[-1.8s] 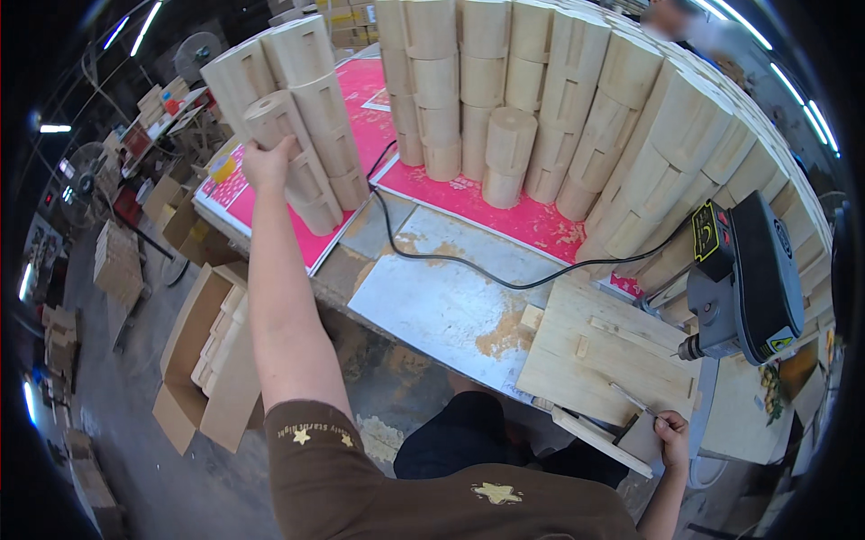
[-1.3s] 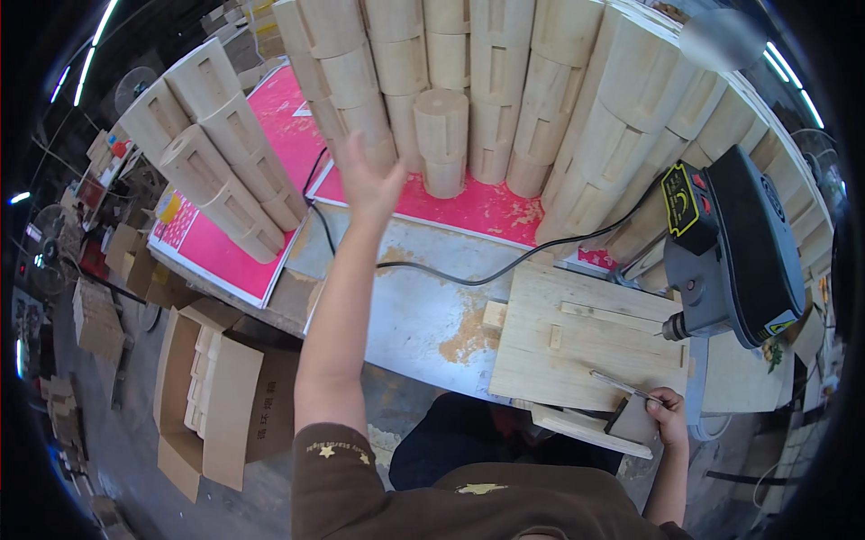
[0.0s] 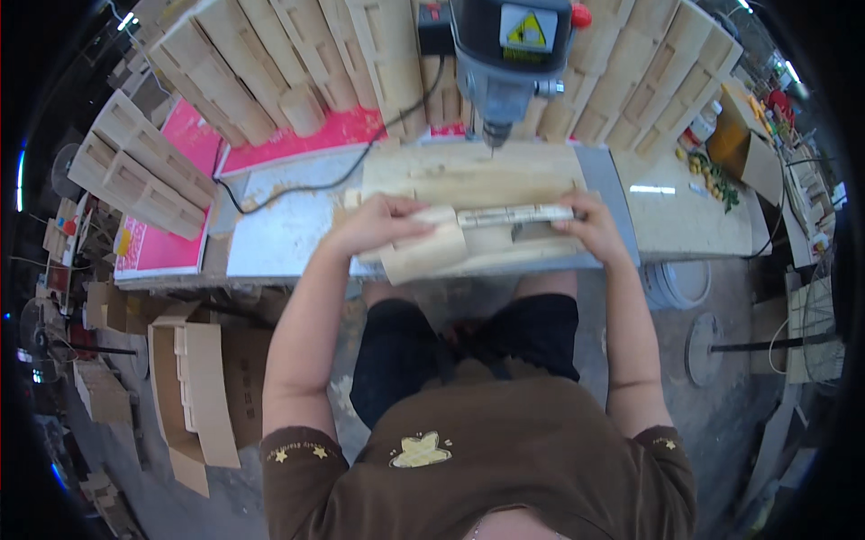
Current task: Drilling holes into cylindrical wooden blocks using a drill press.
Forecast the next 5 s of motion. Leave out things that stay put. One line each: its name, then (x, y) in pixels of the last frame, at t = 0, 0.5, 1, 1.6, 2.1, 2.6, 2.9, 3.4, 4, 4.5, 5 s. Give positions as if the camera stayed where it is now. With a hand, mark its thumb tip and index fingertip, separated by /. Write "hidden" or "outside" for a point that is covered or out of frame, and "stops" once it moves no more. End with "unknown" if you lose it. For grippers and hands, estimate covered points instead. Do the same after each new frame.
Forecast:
cylindrical wooden block: (424, 243) (474, 236) (488, 216) (474, 183) (472, 185) (470, 184) (445, 189) (444, 181) (489, 185) (479, 186) (475, 187)
wooden jig with metal guide: (520, 238) (526, 241) (540, 220) (524, 185) (526, 186) (524, 188) (485, 197) (485, 186) (541, 185) (521, 187) (521, 189)
drill press lever with red knob: (578, 19) (578, 19) (578, 19) (578, 19) (579, 22) (589, 128) (547, 156) (565, 80) (596, 96) (557, 158) (574, 40)
left hand: (429, 230)/(428, 212) (441, 162)/(449, 167) (474, 250)/(446, 214) (455, 220)/(437, 181) (451, 222)/(441, 194) (447, 219)/(431, 206) (425, 220)/(424, 202) (425, 218)/(424, 196) (468, 214)/(452, 204) (466, 222)/(450, 206) (461, 220)/(451, 199)
right hand: (553, 228)/(554, 210) (542, 226)/(541, 207) (558, 220)/(566, 190) (540, 185)/(548, 152) (563, 3)/(566, 18) (574, 135)/(577, 127) (528, 166)/(538, 151) (540, 81)/(550, 88) (579, 83)/(579, 98) (538, 169)/(542, 155) (555, 30)/(568, 51)

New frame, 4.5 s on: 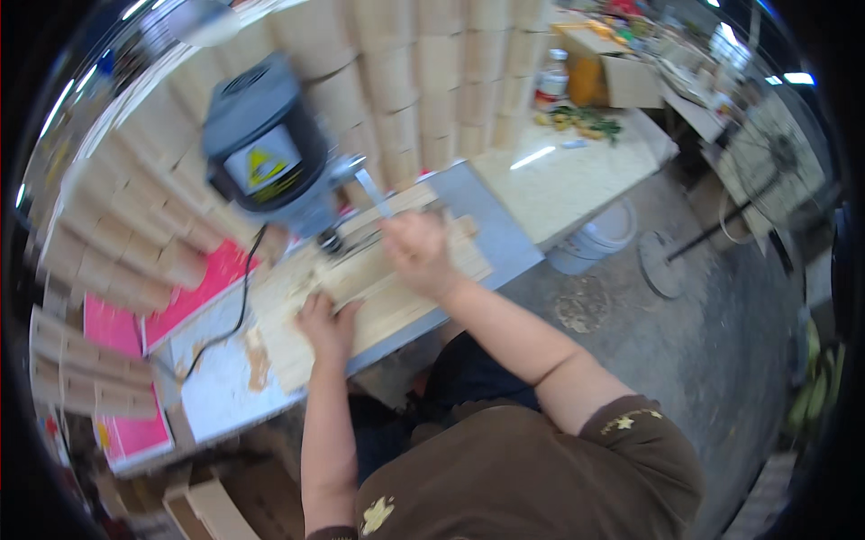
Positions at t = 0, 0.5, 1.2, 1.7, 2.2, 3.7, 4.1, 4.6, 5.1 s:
cylindrical wooden block: (351, 267) (348, 270) (348, 294) (290, 364) (333, 337) (341, 270) (343, 271) (341, 270) (365, 256)
wooden jig with metal guide: (392, 246) (394, 247) (388, 271) (378, 306) (388, 303) (389, 248) (390, 248) (390, 248) (413, 234)
drill press lever with red knob: (392, 223) (341, 102) (341, 74) (341, 74) hidden (349, 91) (386, 184) (385, 208) (362, 99)
left hand: (358, 305)/(337, 297) (353, 304)/(335, 290) (347, 324)/(331, 313) (267, 378)/(270, 385) (299, 331)/(311, 350) (347, 311)/(316, 285) (345, 313)/(314, 288) (346, 312)/(316, 288) (365, 300)/(337, 275)
right hand: (383, 239)/(379, 224) (322, 100)/(347, 112) (400, 262)/(395, 246) (414, 278)/(404, 259) (411, 275)/(401, 259) (328, 49)/(331, 60) (389, 189)/(389, 176) (398, 219)/(386, 197) (336, 52)/(350, 61)

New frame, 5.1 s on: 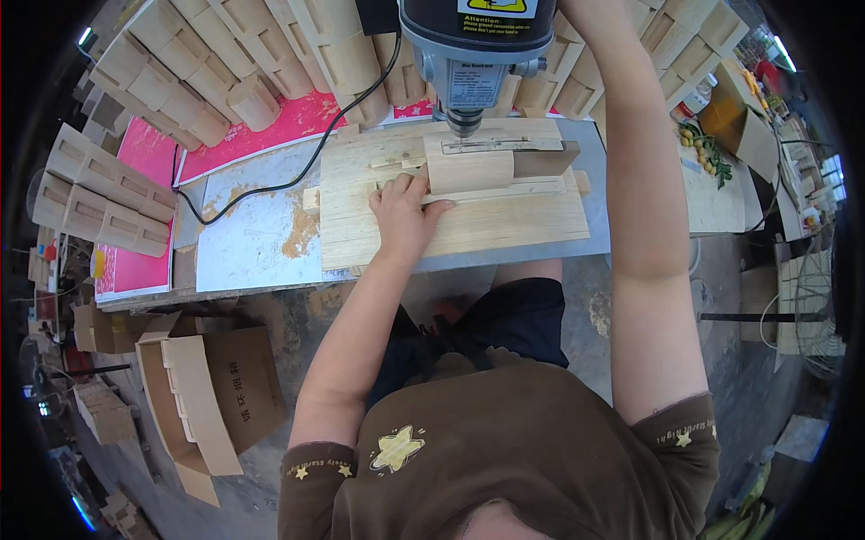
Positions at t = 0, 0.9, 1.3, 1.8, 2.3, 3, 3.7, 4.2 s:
cylindrical wooden block: (469, 162) (445, 167) (444, 168) (465, 165) (329, 234) (435, 220) (446, 166) (442, 166)
wooden jig with metal guide: (527, 163) (512, 161) (498, 162) (519, 168) (461, 222) (495, 219) (499, 166) (501, 164)
drill press lever with red knob: (562, 11) (547, 139) outside outside stops
left hand: (449, 206)/(431, 168) (436, 206)/(422, 181) (431, 205)/(416, 177) (446, 195)/(431, 177) (298, 226)/(301, 243) (416, 250)/(394, 228) (430, 208)/(406, 169) (420, 210)/(403, 172)
right hand: outside (526, 151)/(527, 136) outside (513, 162)/(512, 142) (505, 205)/(505, 181) (514, 217)/(512, 189) (507, 164)/(510, 129) outside

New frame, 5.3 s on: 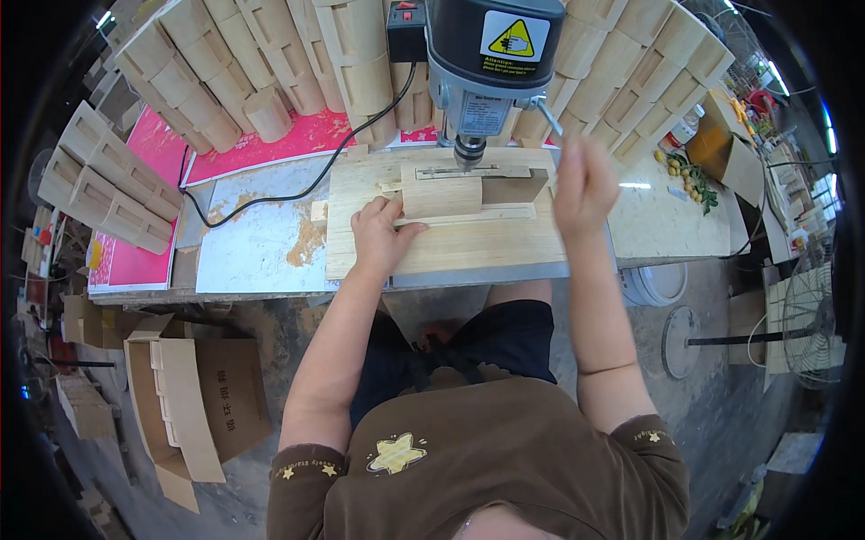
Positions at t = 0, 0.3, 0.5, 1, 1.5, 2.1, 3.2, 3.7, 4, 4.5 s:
cylindrical wooden block: (442, 189) (473, 187) (474, 187) (468, 188) (440, 194) (448, 192) (290, 257) (248, 258) (205, 253) (61, 172)
wooden jig with metal guide: (497, 190) (525, 190) (527, 189) (517, 189) (484, 195) (498, 191) (474, 243) (476, 249) (481, 250) (488, 251)
drill press lever with red knob: (568, 142) (569, 13) (586, 44) (544, 158) (529, 155) (519, 26) hidden hidden hidden hidden
left hand: (420, 228)/(408, 200) (448, 223)/(436, 194) (451, 227)/(434, 191) (445, 223)/(432, 197) (435, 229)/(420, 214) (433, 227)/(416, 214) (299, 270)/(279, 269) (269, 270)/(226, 273) (218, 265)/(195, 260) (63, 169)/(53, 189)
right hand: (558, 133)/(557, 130) outside/(560, 9) (574, 21)/(577, 33) (534, 168)/(532, 156) (532, 131)/(542, 128) (501, 196)/(508, 157) (512, 235)/(515, 211) (524, 241)/(527, 217) (527, 242)/(529, 218) (533, 251)/(537, 225)

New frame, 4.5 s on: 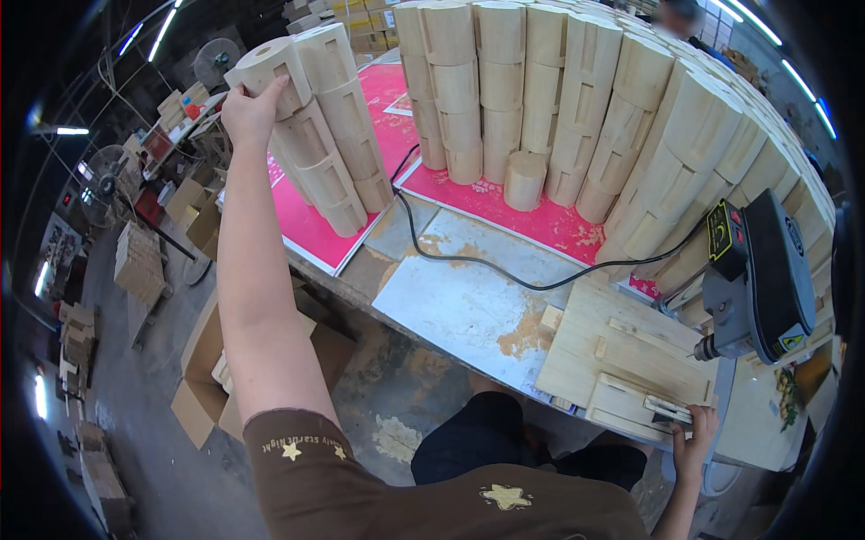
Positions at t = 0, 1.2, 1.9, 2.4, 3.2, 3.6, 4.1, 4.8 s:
cylindrical wooden block: (304, 135) (303, 137) (304, 135) (302, 125) (301, 110) (297, 106) (292, 102) (308, 102)
cylindrical wooden block: (274, 78) (273, 85) (281, 89) hidden hidden hidden (275, 60) (293, 64)
wooden jig with metal guide: (646, 412) (648, 411) (656, 406) (658, 410) (667, 415) (673, 422) (664, 424) (643, 413)
stacked columns of wooden blocks: (328, 135) (325, 135) (324, 133) (325, 132) (326, 131) (320, 122) (314, 112) (316, 107)
left hand: (283, 77)/(253, 87) (392, 194)/(325, 217) (391, 183)/(330, 219) unknown
right hand: (675, 427)/(691, 410) (678, 429)/(696, 413) (683, 422)/(699, 407) (685, 425)/(703, 410) (689, 433)/(707, 417) (693, 440)/(714, 424) (690, 448)/(711, 431) (665, 435)/(686, 413)

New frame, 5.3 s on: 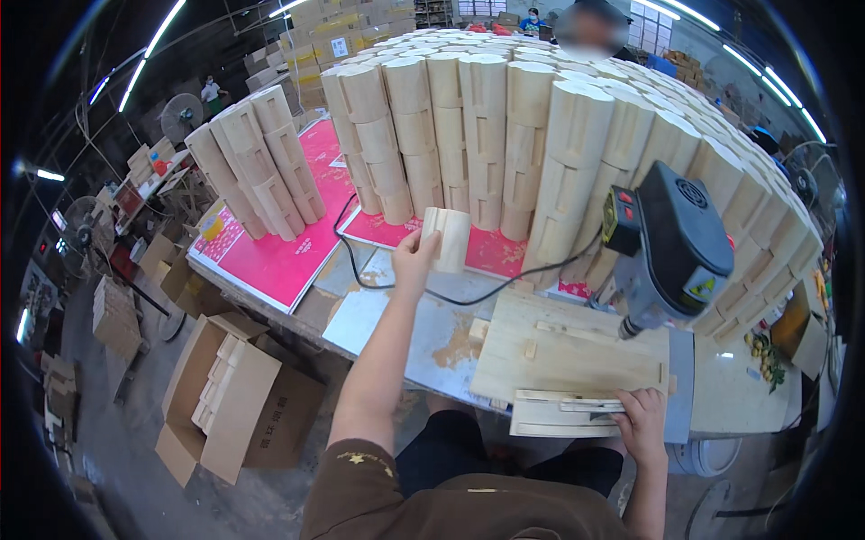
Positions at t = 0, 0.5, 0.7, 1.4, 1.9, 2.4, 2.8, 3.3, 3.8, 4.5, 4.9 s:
cylindrical wooden block: (445, 239) (514, 364) (527, 384) (581, 399) (596, 367) (583, 341) (581, 343) (580, 345) (581, 341) (602, 346) (602, 347)
wooden jig with metal guide: (574, 413) (599, 396) (594, 398) (617, 404) (629, 377) (621, 353) (620, 354) (620, 354) (620, 354) (638, 358) (636, 360)
drill press lever with red knob: hidden (723, 249) (723, 249) (723, 249) (723, 249) (723, 249) (726, 244) (698, 339) (669, 342) (731, 268) (684, 344)
left hand: (434, 234)/(427, 229) (512, 343)/(508, 323) (529, 370)/(522, 351) (548, 346)/(549, 336) (575, 394)/(561, 350) (554, 368)/(556, 337) (552, 366)/(552, 345) (551, 365)/(551, 345) (552, 366)/(553, 344) (573, 369)/(572, 349) (574, 372)/(573, 344)
right hand: (615, 418)/(621, 393) (634, 396)/(638, 379) (628, 394)/(632, 379) (623, 402)/(632, 378) (635, 380)/(661, 354) (627, 365)/(649, 335) (738, 212)/(727, 211) (699, 334)/(694, 328) (659, 352)/(665, 335) (720, 246)/(713, 256) (677, 353)/(674, 346)

